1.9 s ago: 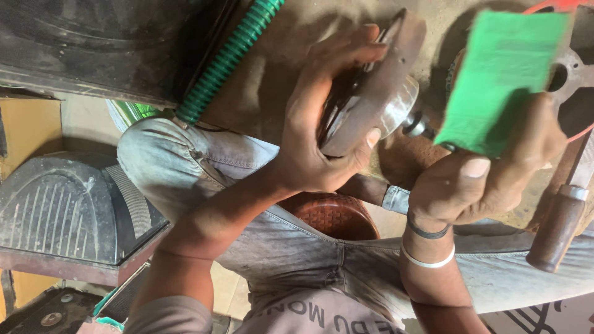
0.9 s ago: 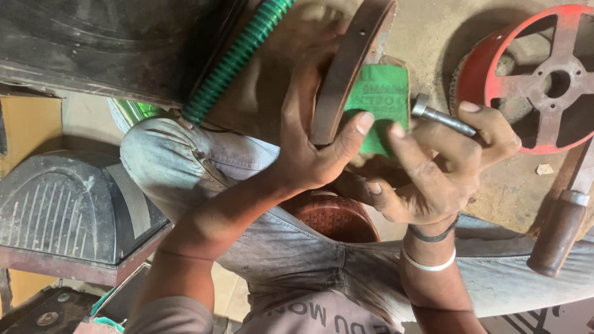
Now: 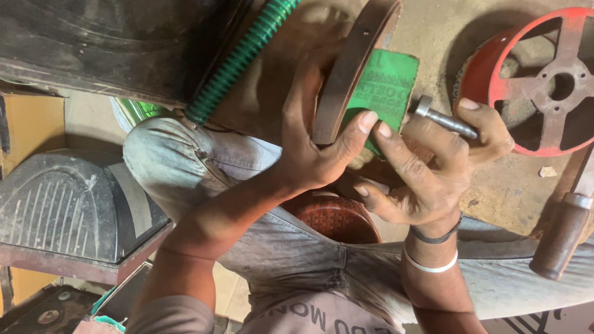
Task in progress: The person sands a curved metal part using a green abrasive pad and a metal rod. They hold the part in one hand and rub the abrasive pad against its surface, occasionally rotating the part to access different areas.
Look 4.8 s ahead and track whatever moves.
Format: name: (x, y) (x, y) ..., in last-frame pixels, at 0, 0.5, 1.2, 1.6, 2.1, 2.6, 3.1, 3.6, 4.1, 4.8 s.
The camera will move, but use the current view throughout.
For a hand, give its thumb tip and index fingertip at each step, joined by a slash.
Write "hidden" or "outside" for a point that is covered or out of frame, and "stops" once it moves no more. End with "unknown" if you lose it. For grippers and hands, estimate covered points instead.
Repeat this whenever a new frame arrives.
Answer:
brown metal ring housing: (355, 71) (358, 73) (361, 75) (353, 69) (373, 83) (360, 71) (359, 72) (367, 79) (354, 67) (364, 70)
green abrasive pad: (382, 95) (392, 96) (392, 97) (386, 94) (403, 105) (391, 95) (392, 93) (399, 107) (384, 93) (393, 99)
steel rod with rotor: (445, 120) (446, 127) (444, 128) (427, 125) (424, 126) (434, 126) (433, 125) (424, 128) (424, 122) (434, 127)
left hand: (372, 116)/(350, 55) (372, 115)/(354, 59) (376, 114)/(362, 59) (365, 108)/(355, 44) (374, 112)/(374, 51) (367, 110)/(356, 43) (367, 109)/(357, 42) (370, 115)/(370, 48) (362, 110)/(351, 40) (371, 111)/(361, 36)
right hand: (353, 187)/(378, 132) (366, 191)/(385, 148) (491, 154)/(457, 138) (431, 128)/(436, 132) (450, 117)/(429, 143) (404, 134)/(444, 112) (419, 122)/(438, 123) (448, 124)/(432, 149) (448, 136)/(443, 130) (448, 134)/(439, 132)

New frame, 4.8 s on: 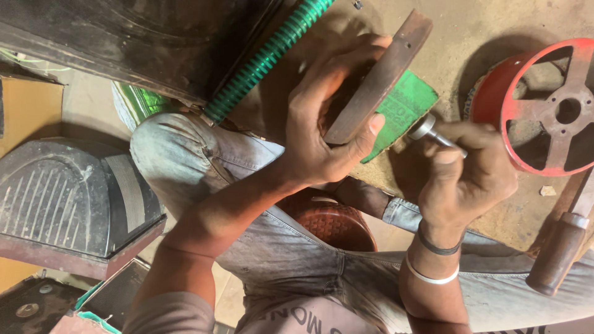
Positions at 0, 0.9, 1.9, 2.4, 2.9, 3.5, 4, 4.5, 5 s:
brown metal ring housing: (378, 80) (380, 87) (381, 87) (381, 87) (374, 80) (391, 98) (381, 89) (384, 91) (386, 92)
green abrasive pad: (403, 107) (407, 112) (407, 115) (407, 114) (399, 116) (411, 142) (449, 157) (439, 154) (434, 154)
steel rod with rotor: (438, 137) (429, 137) (432, 142) (433, 142) (436, 132) (431, 132) (426, 131) (423, 127) (429, 131)
left hand: (382, 117)/(376, 49) (381, 120)/(378, 56) (379, 124)/(382, 62) (374, 124)/(380, 62) (379, 121)/(369, 56) (385, 135)/(394, 70) (382, 122)/(384, 60) (373, 132)/(386, 64) (373, 133)/(386, 66)
right hand: (453, 143)/(442, 143) (451, 133)/(439, 153) (393, 138)/(430, 126) (401, 139)/(434, 128) (445, 132)/(442, 146) (383, 163)/(434, 137) (472, 168)/(479, 163) (458, 161)/(465, 158) (445, 162)/(457, 157)

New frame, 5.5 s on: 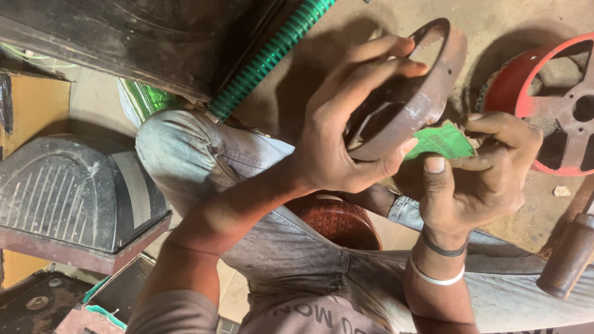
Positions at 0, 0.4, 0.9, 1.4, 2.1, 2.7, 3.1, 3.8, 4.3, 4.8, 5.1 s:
brown metal ring housing: (408, 93) (389, 80) (385, 77) (386, 79) (383, 75) (388, 84) (391, 87) (388, 84) (376, 78) (370, 77) (389, 85)
green abrasive pad: (440, 143) (411, 121) (410, 120) (409, 123) (404, 119) (409, 128) (411, 131) (409, 128) (397, 122) (391, 122) (409, 134)
steel rod with rotor: (448, 132) (453, 135) (458, 133) (454, 136) (457, 133) (443, 137) (449, 140) (447, 133) (438, 126) (439, 134) (447, 133)
left hand: (410, 142)/(410, 63) (392, 119)/(391, 55) (390, 119)/(382, 53) (391, 121)/(388, 54) (391, 117)/(382, 48) (387, 122)/(388, 60) (392, 121)/(391, 60) (382, 122)/(381, 63) (382, 119)/(375, 47) (375, 120)/(368, 50) (380, 125)/(384, 55)
right hand: (425, 152)/(448, 157) (462, 149)/(456, 146) (454, 133)/(445, 142) (454, 131)/(452, 138) (450, 132)/(452, 133) (467, 131)/(442, 151) (487, 139)/(453, 141) (460, 137)/(455, 137) (462, 158)/(434, 153) (458, 152)/(434, 151) (491, 132)/(451, 146)

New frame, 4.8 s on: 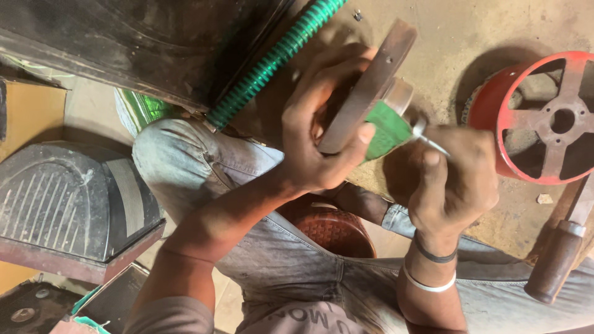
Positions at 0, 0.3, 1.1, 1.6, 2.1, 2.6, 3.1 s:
brown metal ring housing: (367, 88) (384, 95) (379, 95) (377, 94) (378, 92) (391, 100) (385, 97)
green abrasive pad: (386, 129) (403, 140) (396, 139) (394, 139) (395, 138) (405, 145) (399, 145)
steel rod with rotor: (431, 142) (438, 142) (429, 142) (428, 140) (429, 139) (442, 150) (437, 146)
left hand: (371, 127)/(365, 63) (376, 132)/(380, 68) (377, 129)/(375, 68) (376, 127)/(373, 66) (376, 128)/(375, 69) (385, 135)/(388, 73) (386, 131)/(385, 69)
right hand: (448, 157)/(426, 159) (477, 140)/(441, 154) (452, 146)/(429, 162) (459, 147)/(432, 166) (447, 145)/(433, 153) (428, 147)/(446, 140) (438, 141)/(438, 153)

